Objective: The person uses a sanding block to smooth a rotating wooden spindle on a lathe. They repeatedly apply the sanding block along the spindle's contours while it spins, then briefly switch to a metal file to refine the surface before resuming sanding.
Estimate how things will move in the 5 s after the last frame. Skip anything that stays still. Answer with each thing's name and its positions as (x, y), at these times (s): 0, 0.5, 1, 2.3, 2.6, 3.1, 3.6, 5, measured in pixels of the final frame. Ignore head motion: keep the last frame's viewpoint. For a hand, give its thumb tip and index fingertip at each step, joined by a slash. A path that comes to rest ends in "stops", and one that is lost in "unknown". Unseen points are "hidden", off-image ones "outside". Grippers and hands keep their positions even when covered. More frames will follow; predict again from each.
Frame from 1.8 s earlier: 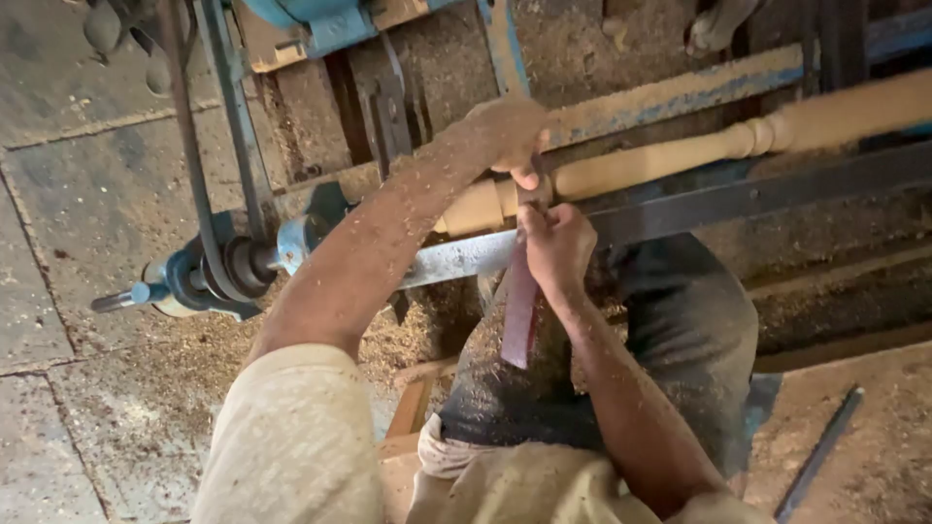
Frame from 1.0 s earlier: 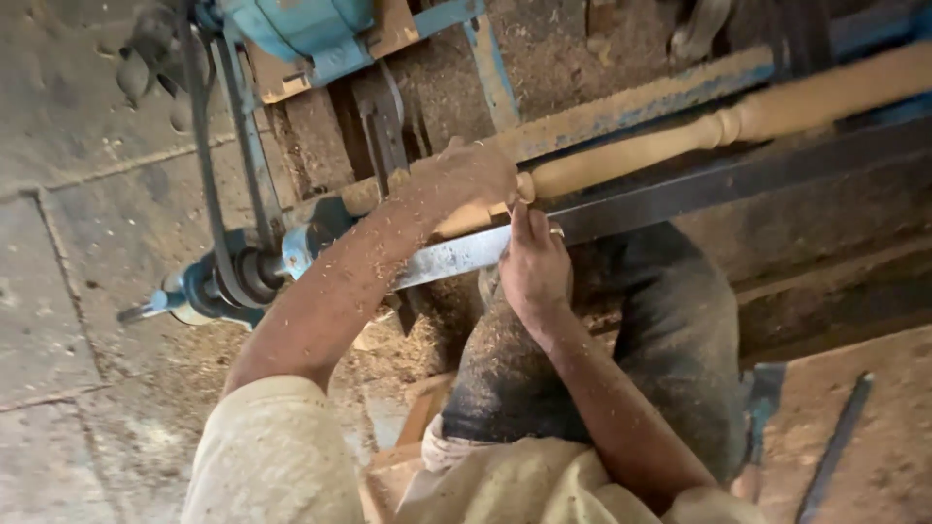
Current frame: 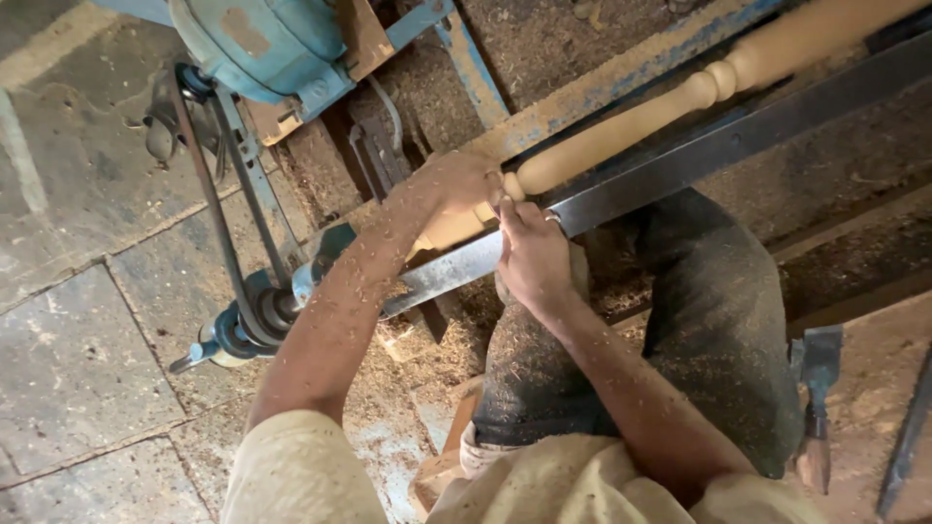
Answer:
red sandpaper strip: (498, 204) (493, 195) (501, 216) (524, 266) (517, 268) (534, 265) (514, 211) (561, 299)
left hand: (496, 189)/(494, 193) (476, 182)/(477, 179) (494, 204)/(489, 195) (496, 187)/(509, 166) (496, 201)/(512, 163) (508, 188)/(514, 162) (518, 184)/(521, 178) (506, 169)/(493, 186)
right hand: (507, 232)/(505, 203) (501, 215)/(486, 198) (503, 241)/(500, 210) (503, 217)/(520, 225) (499, 221)/(516, 227) (525, 217)/(531, 223) (507, 255)/(511, 218) (538, 235)/(529, 206)

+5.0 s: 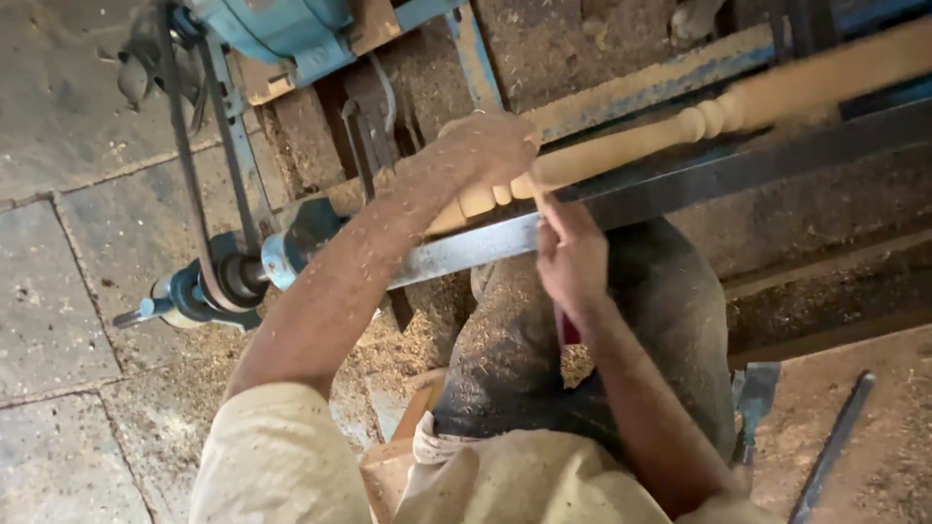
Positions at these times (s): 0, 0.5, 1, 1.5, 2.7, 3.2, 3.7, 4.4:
red sandpaper strip: (558, 284) (523, 193) (521, 196) (556, 293) (540, 269) (528, 266) (527, 265) (495, 199)
left hand: (522, 152)/(504, 168) (532, 176)/(526, 180) (522, 177)/(509, 183) (513, 148)/(507, 152) (505, 176)/(512, 170) (506, 187)/(523, 163) (522, 180)/(536, 148) (501, 176)/(504, 176)
right hand: (545, 218)/(542, 188) (520, 239)/(533, 197) (524, 220)/(527, 187) (533, 208)/(524, 190) (525, 204)/(532, 207) (519, 207)/(529, 213) (523, 200)/(532, 210) (497, 237)/(504, 197)

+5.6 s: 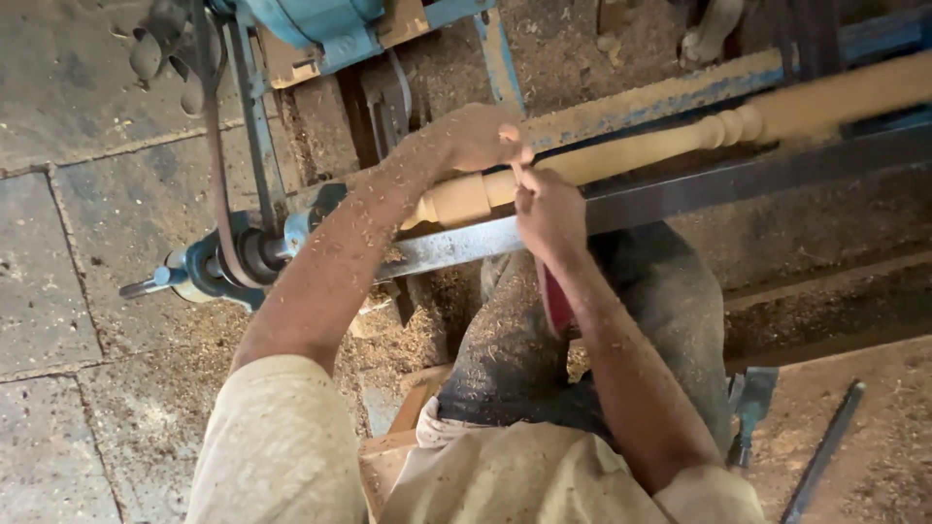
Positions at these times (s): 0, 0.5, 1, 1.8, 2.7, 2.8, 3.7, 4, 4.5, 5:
red sandpaper strip: (545, 274) (546, 264) (542, 261) (552, 257) (549, 271) (544, 266) (562, 250) (583, 251) (580, 250) (555, 253)
left hand: (528, 155)/(521, 157) (532, 176)/(538, 155) (536, 182)/(539, 165) (542, 175)/(549, 159) (562, 149)/(557, 139) (561, 151)/(552, 150) (579, 178)/(559, 175) (613, 165)/(599, 135) (602, 168)/(579, 164) (552, 171)/(542, 169)
right hand: (520, 186)/(517, 179) (539, 192)/(552, 203) (536, 198)/(551, 207) (551, 189)/(567, 201) (558, 197)/(547, 186) (558, 196)/(546, 184) (566, 208)/(553, 186) (596, 204)/(583, 177) (595, 216)/(582, 178) (555, 229)/(558, 188)

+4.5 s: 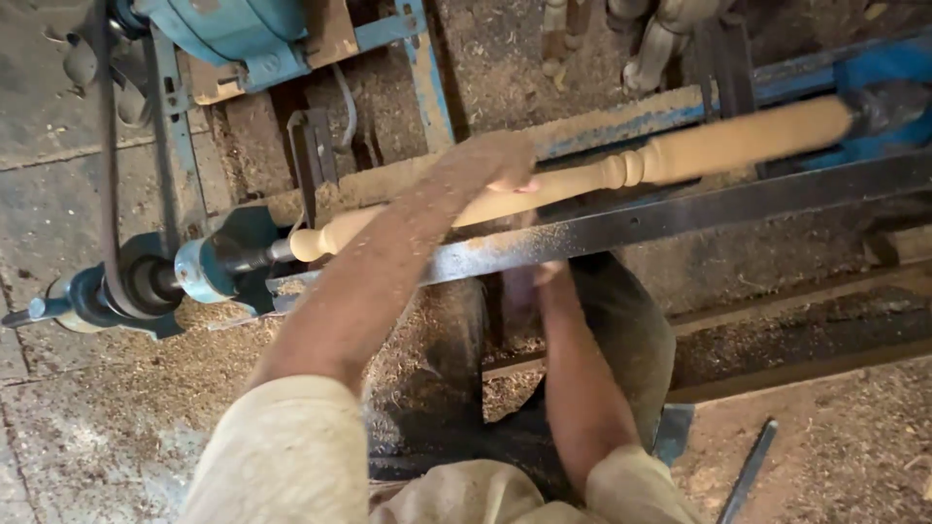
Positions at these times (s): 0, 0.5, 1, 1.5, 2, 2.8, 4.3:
red sandpaper strip: (520, 269) (496, 271) (504, 271) (492, 275) (524, 272) (506, 269) (515, 270)
left hand: (536, 190)/(517, 185) (491, 191)/(484, 189) (483, 185)/(481, 184) (481, 193)/(480, 191) (542, 198)/(529, 193) (511, 196)/(491, 203) (503, 180)/(486, 199)
right hand: (538, 236)/(527, 199) (497, 247)/(501, 208) (529, 231)/(505, 212) (512, 235)/(490, 218) (550, 221)/(520, 200) (524, 220)/(510, 202) (529, 210)/(519, 202)

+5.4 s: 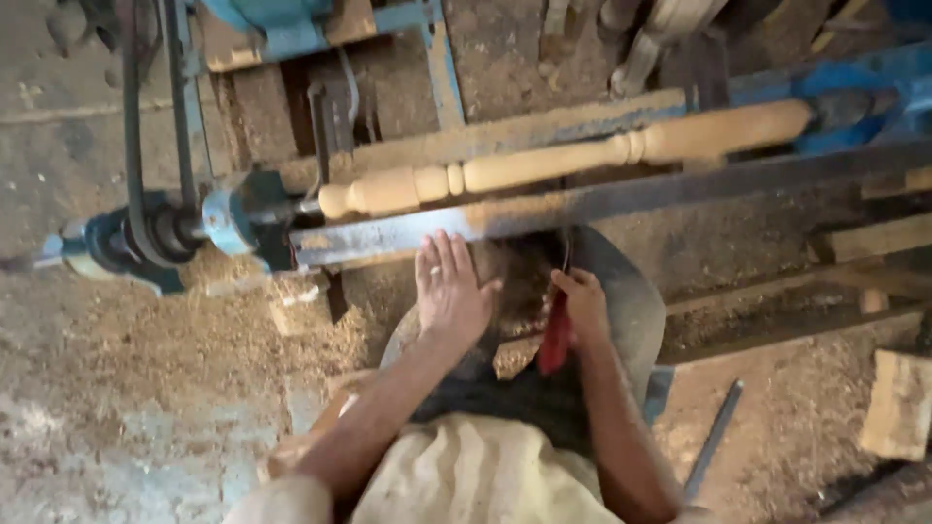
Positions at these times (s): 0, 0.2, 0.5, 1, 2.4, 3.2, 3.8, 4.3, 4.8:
red sandpaper strip: (556, 323) (587, 356) (560, 286) (485, 227) (485, 225) (488, 226) (494, 224) (514, 222) (522, 228)
left hand: (497, 281)/(451, 232) (572, 236)/(546, 189) (553, 232)/(577, 204) (464, 171)/(485, 140) (477, 168)/(496, 144) (474, 165)/(491, 139) (485, 162)/(505, 135) (506, 160)/(537, 123) (509, 148)/(527, 133)
right hand: (555, 271)/(555, 277) (591, 302)/(599, 292) (558, 250)/(559, 240) (477, 182)/(492, 189) (484, 181)/(499, 157) (485, 183)/(498, 194) (492, 183)/(503, 199) (509, 182)/(521, 198) (521, 172)/(531, 189)

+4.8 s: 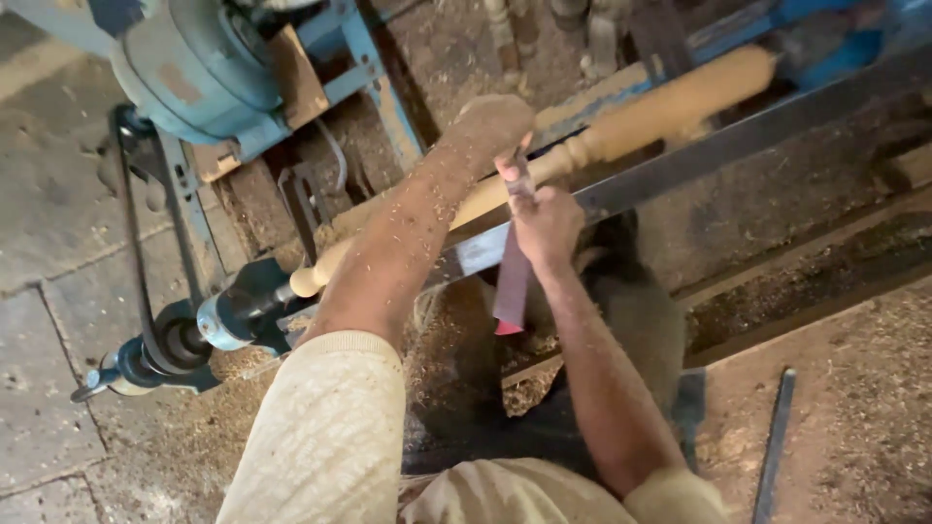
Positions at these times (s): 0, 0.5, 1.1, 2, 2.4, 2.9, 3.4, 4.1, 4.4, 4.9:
red sandpaper strip: (515, 255) (549, 254) (576, 258) (538, 264) (773, 430) (811, 449) stops
long flat metal file: (775, 444) (775, 444) (775, 444) (775, 444) (775, 444) (761, 373) (573, 230) (574, 231) (573, 233) (565, 240)
left hand: (497, 171)/(514, 151) (523, 157)/(522, 147) (525, 175)/(532, 165) (526, 154)/(520, 148) (511, 151)/(499, 137) (488, 185)/(488, 166) (533, 248)/(567, 219) (535, 247)/(563, 215) stops
right hand: (512, 193)/(529, 207) (535, 197)/(544, 204) (569, 244)/(570, 227) (527, 181)/(535, 206) (799, 423)/(811, 425) (715, 417)/(718, 419) (559, 302)/(548, 289) (571, 309)/(571, 280) stops

